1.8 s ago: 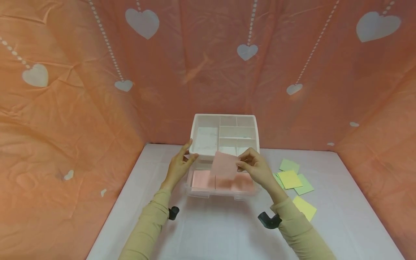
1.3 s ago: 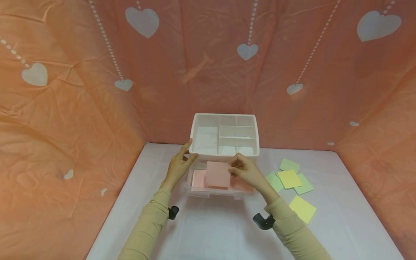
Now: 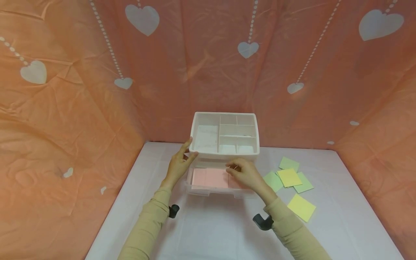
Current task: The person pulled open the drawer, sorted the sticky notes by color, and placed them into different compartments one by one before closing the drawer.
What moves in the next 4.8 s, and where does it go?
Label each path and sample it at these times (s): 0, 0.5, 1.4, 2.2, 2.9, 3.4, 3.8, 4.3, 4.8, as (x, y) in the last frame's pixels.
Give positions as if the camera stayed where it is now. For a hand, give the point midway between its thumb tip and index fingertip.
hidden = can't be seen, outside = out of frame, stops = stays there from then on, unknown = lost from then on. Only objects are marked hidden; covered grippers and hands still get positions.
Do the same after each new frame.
clear plastic drawer: (222, 181) (222, 181) (222, 181) (223, 181) (223, 176) (223, 168) (224, 164) stops
right hand: (224, 169) (225, 168) (228, 189) (221, 201) (221, 192) (222, 178) (222, 171) stops

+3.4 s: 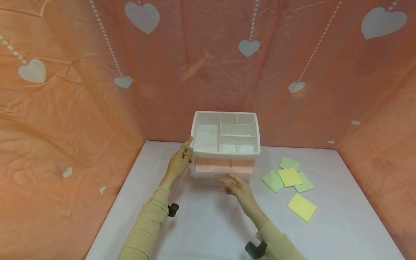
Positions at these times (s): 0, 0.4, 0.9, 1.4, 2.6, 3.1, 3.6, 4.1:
clear plastic drawer: hidden (223, 172) (223, 172) (223, 172) (224, 172) (223, 174) (223, 179) (223, 184)
right hand: (223, 178) (222, 171) (222, 167) (221, 169) (221, 176) (221, 180) (222, 188) (223, 196)

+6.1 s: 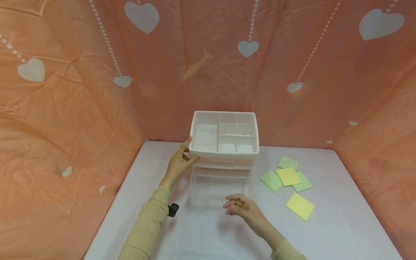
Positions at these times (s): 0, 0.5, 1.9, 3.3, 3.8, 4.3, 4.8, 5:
yellow sticky note pad: (300, 207) (300, 207) (299, 206) (302, 205) (299, 188) (284, 179) (259, 167) (247, 168)
right hand: (226, 203) (259, 183) (303, 204) (311, 203) (308, 188) (295, 177) (270, 166) (258, 164)

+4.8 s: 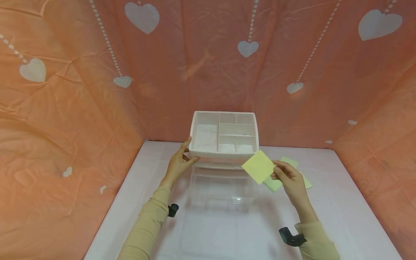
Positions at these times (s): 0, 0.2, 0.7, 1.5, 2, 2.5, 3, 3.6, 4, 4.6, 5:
yellow sticky note pad: (259, 167) (247, 168) (220, 176) (207, 185) stops
right hand: (270, 166) (258, 164) (228, 169) (211, 178) (211, 179) (216, 177) (237, 169) (279, 167) (289, 169) (293, 183) (292, 186)

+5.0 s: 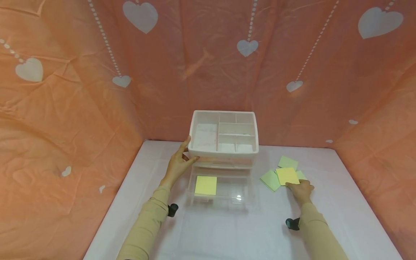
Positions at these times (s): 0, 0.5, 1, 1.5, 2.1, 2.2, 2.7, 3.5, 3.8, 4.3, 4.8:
yellow sticky note pad: (287, 176) (288, 177) (290, 175) (291, 172) (271, 172) (266, 171) (243, 175) (226, 186) (226, 184) (226, 185) (227, 181)
right hand: (292, 185) (296, 183) (299, 178) (301, 175) (284, 171) (278, 170) (252, 170) (231, 179) stops

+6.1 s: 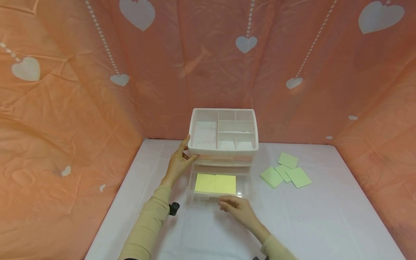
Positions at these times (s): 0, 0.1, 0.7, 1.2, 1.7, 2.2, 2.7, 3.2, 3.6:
clear plastic drawer: (221, 186) (221, 186) (221, 180) (221, 173) (222, 169) stops
right hand: (217, 201) (218, 202) (218, 195) (216, 183) (215, 177) (216, 176) (220, 177) (241, 182) (259, 180)

